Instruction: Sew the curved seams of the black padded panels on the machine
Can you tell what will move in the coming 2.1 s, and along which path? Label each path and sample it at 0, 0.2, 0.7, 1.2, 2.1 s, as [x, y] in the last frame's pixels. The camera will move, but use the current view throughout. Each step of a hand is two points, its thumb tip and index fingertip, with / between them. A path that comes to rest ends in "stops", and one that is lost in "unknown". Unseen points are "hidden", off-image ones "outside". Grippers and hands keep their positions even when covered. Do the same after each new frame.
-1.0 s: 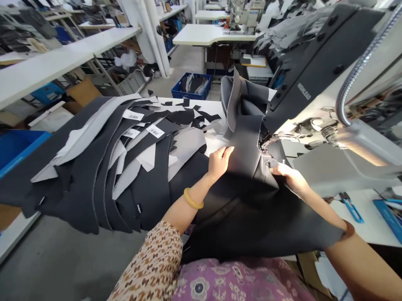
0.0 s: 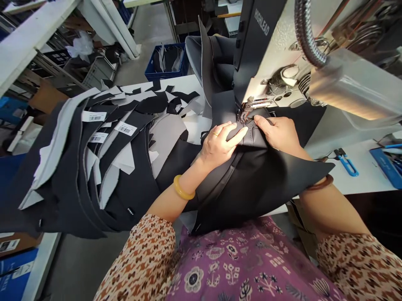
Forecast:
right hand: [255, 118]/[270, 132] [254, 117]/[269, 130] [253, 115]/[267, 129] [252, 114]/[265, 128] [256, 109]/[253, 123]

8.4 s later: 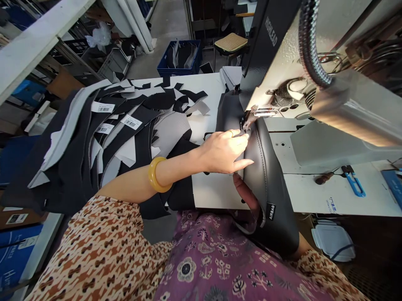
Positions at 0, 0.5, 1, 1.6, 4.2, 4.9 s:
black padded panel with grey backing: [264, 171] [265, 167] [269, 156] [272, 154] [272, 158] [272, 158]
black padded panel with grey backing: [173, 142] [173, 142] [173, 142] [173, 142] [163, 190] outside
left hand: [248, 161]/[245, 143] [236, 153]/[243, 145] [224, 132]/[236, 137] [230, 122]/[233, 128] [179, 190]/[184, 188] [200, 239]/[205, 225]

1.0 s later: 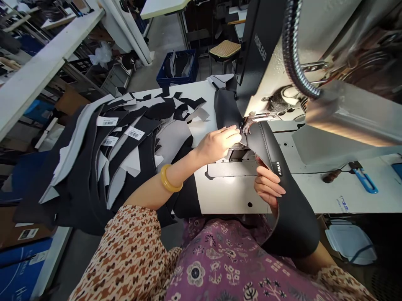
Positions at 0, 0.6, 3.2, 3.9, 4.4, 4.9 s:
black padded panel with grey backing: [175, 146] [175, 146] [169, 200] outside [249, 277] outside
left hand: [225, 138]/[237, 141] [230, 127]/[233, 132] [185, 198]/[189, 195] [209, 248]/[213, 233] [221, 212]/[234, 192] [209, 202]/[224, 190]
right hand: [266, 174]/[278, 181] [266, 166]/[263, 158] [201, 211]/[199, 196] unknown

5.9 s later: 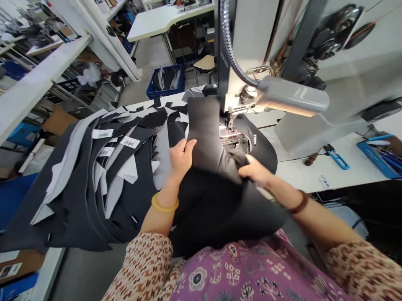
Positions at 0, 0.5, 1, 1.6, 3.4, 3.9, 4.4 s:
black padded panel with grey backing: [220, 196] [234, 183] [243, 176] [242, 170] [243, 160] [241, 167] [230, 167]
left hand: [196, 138]/[185, 153] [222, 149]/[214, 134] [233, 150]/[234, 137] [233, 145]/[235, 134] [234, 146]/[237, 131] [224, 150]/[231, 133] [208, 169]/[207, 170]
right hand: [237, 171]/[229, 163] [232, 148]/[229, 141] [242, 128]/[251, 136] [241, 121]/[246, 125] unknown

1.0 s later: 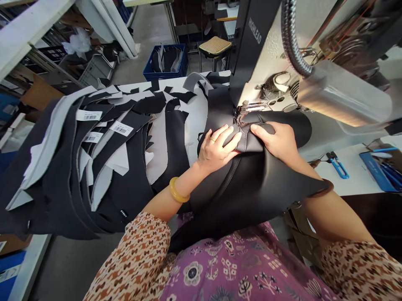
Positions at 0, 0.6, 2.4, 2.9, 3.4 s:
black padded panel with grey backing: [245, 180] [244, 173] [246, 162] [243, 169] [231, 168]
left hand: [237, 151]/[239, 136] [238, 145]/[242, 133] [238, 146]/[244, 129] [227, 149]/[237, 132] [207, 168]/[206, 168]
right hand: [251, 127]/[260, 137] [250, 119]/[255, 124] unknown

